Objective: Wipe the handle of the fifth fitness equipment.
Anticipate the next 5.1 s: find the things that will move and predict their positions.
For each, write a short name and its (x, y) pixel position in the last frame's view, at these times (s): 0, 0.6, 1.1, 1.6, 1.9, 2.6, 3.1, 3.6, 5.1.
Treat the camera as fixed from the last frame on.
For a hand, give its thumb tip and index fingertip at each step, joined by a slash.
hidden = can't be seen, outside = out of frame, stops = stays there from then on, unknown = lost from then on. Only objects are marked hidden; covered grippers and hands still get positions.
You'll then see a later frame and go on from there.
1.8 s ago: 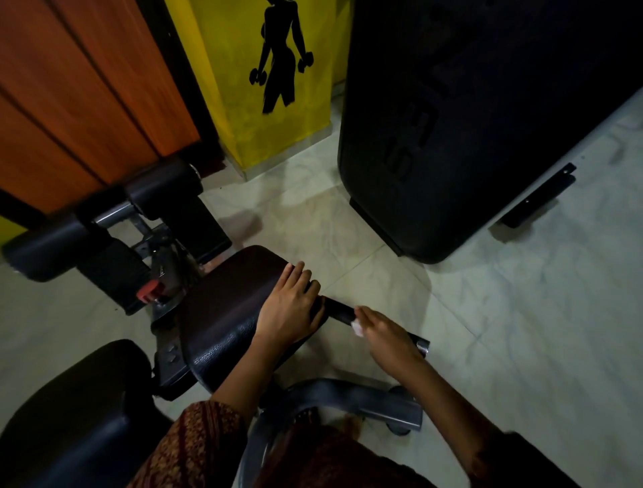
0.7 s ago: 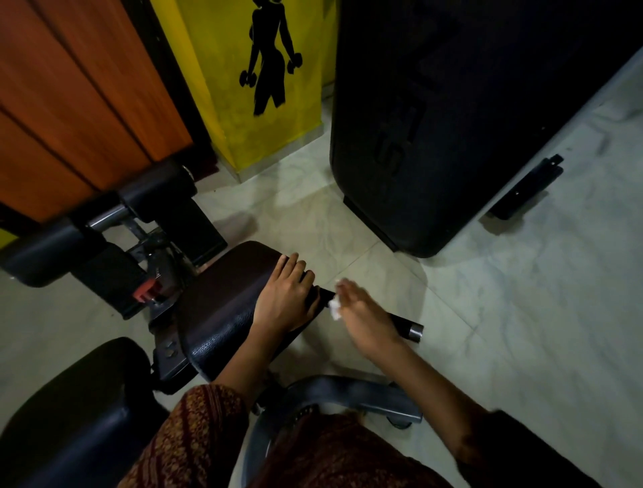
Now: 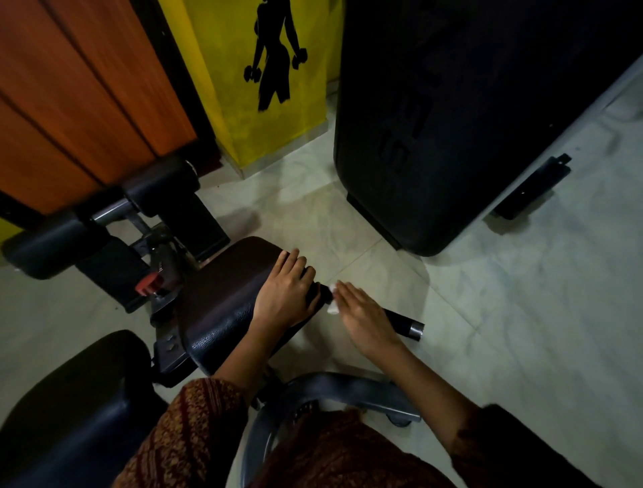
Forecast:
white wet wipe: (333, 304) (346, 285) (389, 319) (393, 330) (400, 305) (340, 297) (367, 314) (368, 313) (405, 306)
right hand: (353, 318)/(348, 313) (351, 292)/(342, 275) (392, 310)/(389, 309) (413, 343)/(402, 324) (407, 329)/(402, 303) (355, 312)/(342, 296) (377, 321)/(366, 313) (393, 337)/(374, 319) (416, 321)/(410, 294)

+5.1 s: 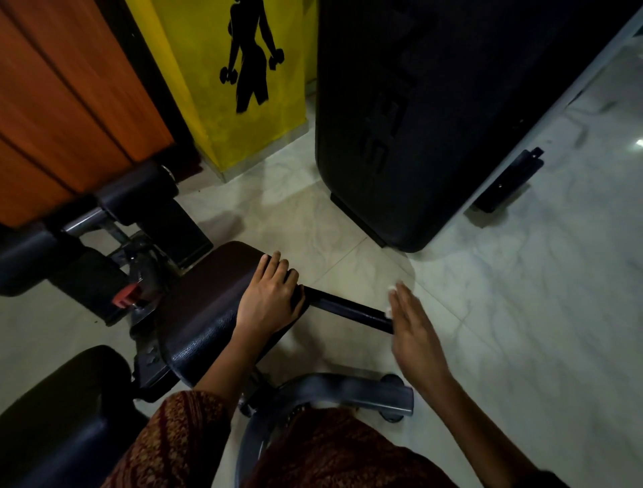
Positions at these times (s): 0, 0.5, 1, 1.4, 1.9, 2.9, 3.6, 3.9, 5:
white wet wipe: (390, 304) (384, 323) (315, 306) (324, 307) (374, 321) (340, 295) (323, 299) (345, 310) (315, 312)
right hand: (401, 319)/(394, 292) (402, 340)/(393, 331) (333, 319)/(319, 310) (339, 327)/(327, 315) (400, 327)/(375, 322) (346, 300)/(335, 278) (334, 299)/(328, 290) (353, 304)/(349, 290) (332, 311)/(320, 290)

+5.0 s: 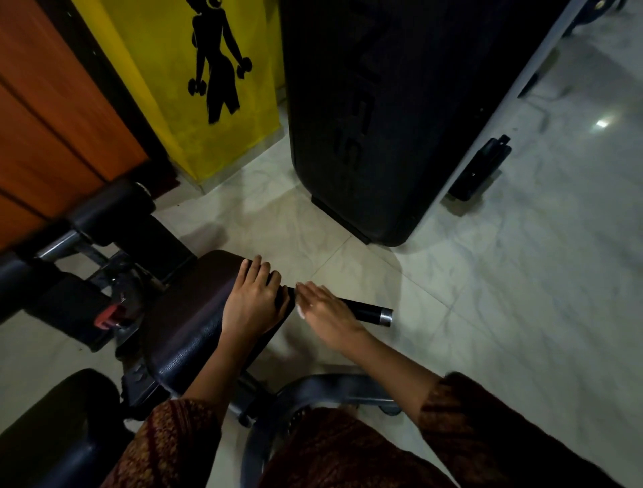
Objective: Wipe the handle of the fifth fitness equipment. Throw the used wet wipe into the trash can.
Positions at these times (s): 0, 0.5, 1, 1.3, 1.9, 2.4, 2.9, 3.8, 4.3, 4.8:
white wet wipe: (300, 311) (339, 315) (417, 280) (587, 220) outside outside outside outside outside outside
left hand: (286, 288)/(269, 286) (282, 289)/(269, 288) (335, 275)/(335, 250) (541, 216)/(540, 180) outside outside outside outside outside outside
right hand: (317, 308)/(304, 289) (355, 324)/(345, 317) (414, 283)/(414, 263) (601, 222)/(597, 202) outside outside outside outside outside outside

